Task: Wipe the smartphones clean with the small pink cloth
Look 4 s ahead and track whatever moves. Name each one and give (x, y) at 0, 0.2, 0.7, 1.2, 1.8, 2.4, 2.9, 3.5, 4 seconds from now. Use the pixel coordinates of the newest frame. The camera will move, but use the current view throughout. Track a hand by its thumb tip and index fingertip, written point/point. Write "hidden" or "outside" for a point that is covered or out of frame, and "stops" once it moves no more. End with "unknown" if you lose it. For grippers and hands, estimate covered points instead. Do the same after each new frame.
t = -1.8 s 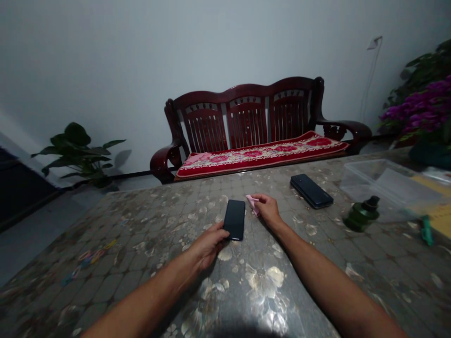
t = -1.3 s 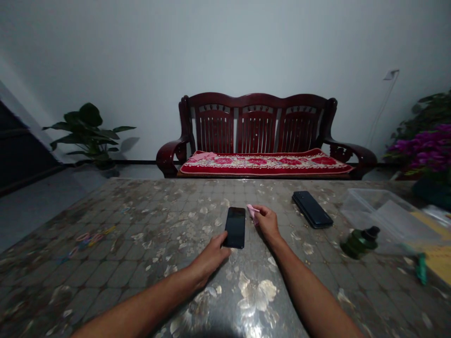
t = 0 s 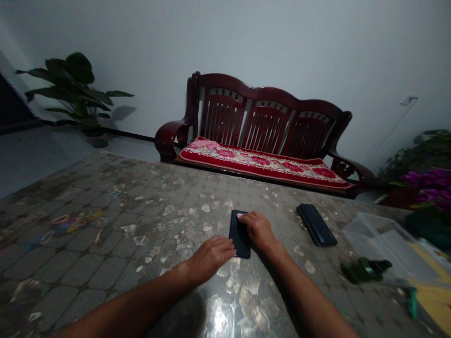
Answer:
small pink cloth: (240, 216) (240, 212) (237, 211) (235, 212) (234, 231) (235, 231) (238, 230) (237, 226) (230, 234)
left hand: (233, 255)/(236, 255) (233, 256)/(236, 255) (234, 255)/(236, 255) (233, 253)/(235, 253) (224, 217)/(240, 215) (229, 220)/(240, 217) (229, 217)/(240, 217) (228, 216)/(239, 216) (224, 216)/(235, 216)
right hand: (244, 221)/(237, 220) (244, 219)/(235, 217) (243, 215)/(234, 215) (241, 217)/(232, 216) (240, 236)/(231, 236) (240, 236)/(232, 235) (243, 236)/(235, 237) (243, 231)/(233, 231) (237, 239)/(228, 238)

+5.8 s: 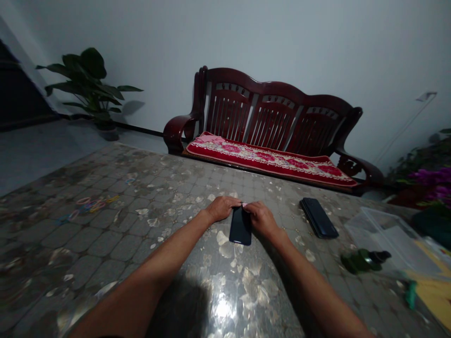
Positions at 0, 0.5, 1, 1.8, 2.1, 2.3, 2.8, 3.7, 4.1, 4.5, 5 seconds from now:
black smartphone: (241, 224) (241, 223) (240, 222) (240, 222) (241, 221) (240, 220) (240, 221) (243, 223) (244, 230) (243, 229) (237, 213)
small pink cloth: (245, 205) (244, 210) (243, 225) (242, 215) (238, 235) (238, 220) (240, 216) (257, 224) (259, 226) (258, 225) (252, 212)
left hand: (230, 206)/(242, 206) (230, 206)/(241, 206) (230, 206)/(241, 206) (229, 206)/(241, 206) (229, 206)/(241, 206) (229, 206)/(241, 205) (229, 206)/(241, 205) (229, 211)/(239, 209) (230, 229)/(240, 214) (231, 231)/(241, 214) (231, 223)/(225, 211)
right hand: (251, 211)/(242, 210) (252, 217)/(242, 215) (251, 230)/(241, 231) (248, 220)/(240, 222) (245, 241)/(237, 244) (245, 226)/(237, 228) (246, 221)/(238, 222) (257, 218)/(255, 210) (258, 219)/(256, 212) (257, 224)/(255, 212) (254, 216)/(251, 209)

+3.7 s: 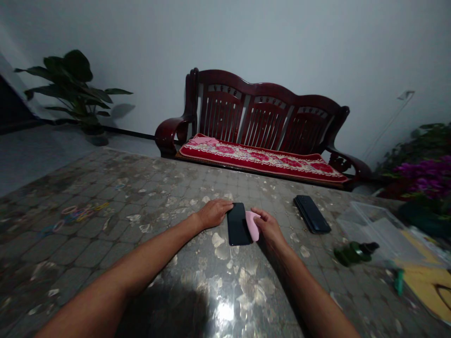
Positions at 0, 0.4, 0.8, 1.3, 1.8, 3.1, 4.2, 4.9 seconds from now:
black smartphone: (239, 224) (239, 231) (238, 230) (232, 215) (232, 217) stops
small pink cloth: (252, 224) (254, 226) (253, 225) (247, 213) (247, 213) (237, 218) (227, 212) (235, 208)
left hand: (224, 213)/(234, 211) (225, 232)/(235, 215) (226, 233)/(236, 215) (227, 225)/(220, 213) (224, 231)/(223, 215) (227, 240)/(226, 235) (227, 237)/(229, 238) (229, 231)/(230, 229)
right hand: (252, 218)/(250, 210) (253, 219)/(251, 212) (252, 225)/(250, 213) (249, 217)/(245, 209) (250, 215)/(246, 211) (242, 221)/(234, 219) (233, 213)/(226, 214) (240, 211)/(233, 211)

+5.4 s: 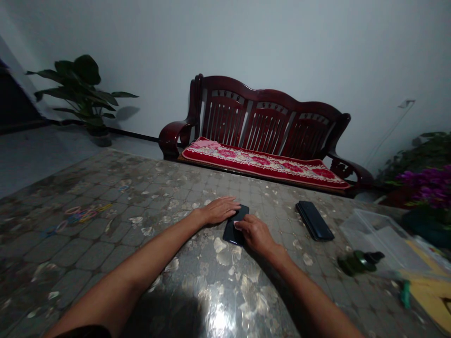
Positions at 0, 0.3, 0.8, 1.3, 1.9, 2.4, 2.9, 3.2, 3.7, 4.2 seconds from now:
small pink cloth: (237, 224) (239, 217) (233, 232) (229, 232) (229, 232) (228, 224) (237, 234) (232, 239) stops
right hand: (241, 228)/(234, 227) (244, 220)/(236, 220) (238, 236)/(232, 236) (235, 237)/(227, 236) (235, 236)/(228, 237) (235, 228)/(227, 228) (242, 237)/(235, 238) (239, 244)/(232, 245) stops

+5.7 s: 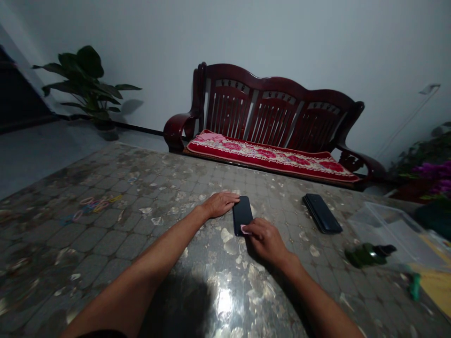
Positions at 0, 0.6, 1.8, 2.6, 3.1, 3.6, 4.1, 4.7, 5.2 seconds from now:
black smartphone: (242, 215) (238, 216) (237, 216) (237, 216) (235, 216) (235, 216) (236, 218) (237, 222) (235, 224)
small pink cloth: (245, 229) (240, 231) (243, 208) (242, 205) (236, 215) (235, 215) (236, 207) (237, 209) (233, 218)
right hand: (251, 234)/(243, 234) (246, 235)/(237, 235) (248, 210)/(242, 210) (248, 209)/(241, 208) (241, 217)/(236, 219) (242, 219)/(235, 220) (240, 212)/(234, 212) (243, 215)/(235, 214) (241, 222)/(233, 224)

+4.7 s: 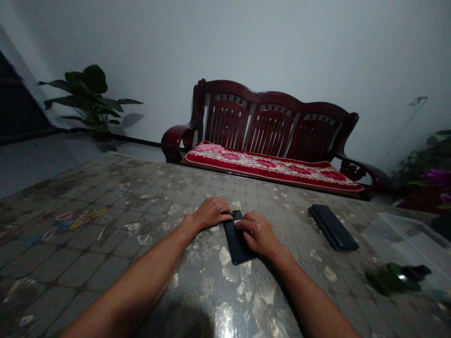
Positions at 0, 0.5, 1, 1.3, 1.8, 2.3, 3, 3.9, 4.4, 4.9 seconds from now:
black smartphone: (238, 238) (236, 241) (231, 232) (231, 232) (234, 228) (237, 217) stops
small pink cloth: (237, 223) (233, 233) (239, 230) (240, 224) (244, 221) (254, 216) (254, 218) (243, 220) (253, 220) (244, 222)
left hand: (233, 217)/(232, 216) (233, 222)/(240, 219) (224, 220)/(229, 212) (217, 232)/(230, 214) (222, 232)/(232, 213) (222, 228)/(231, 209) (220, 226)/(230, 206) stops
right hand: (244, 229)/(235, 228) (242, 239)/(233, 240) (247, 235)/(238, 234) (248, 231)/(239, 229) (251, 228)/(243, 225) (258, 221)/(252, 218) (259, 223)/(253, 221) (250, 226)/(243, 224) (261, 223)/(254, 224) (250, 226)/(245, 226)

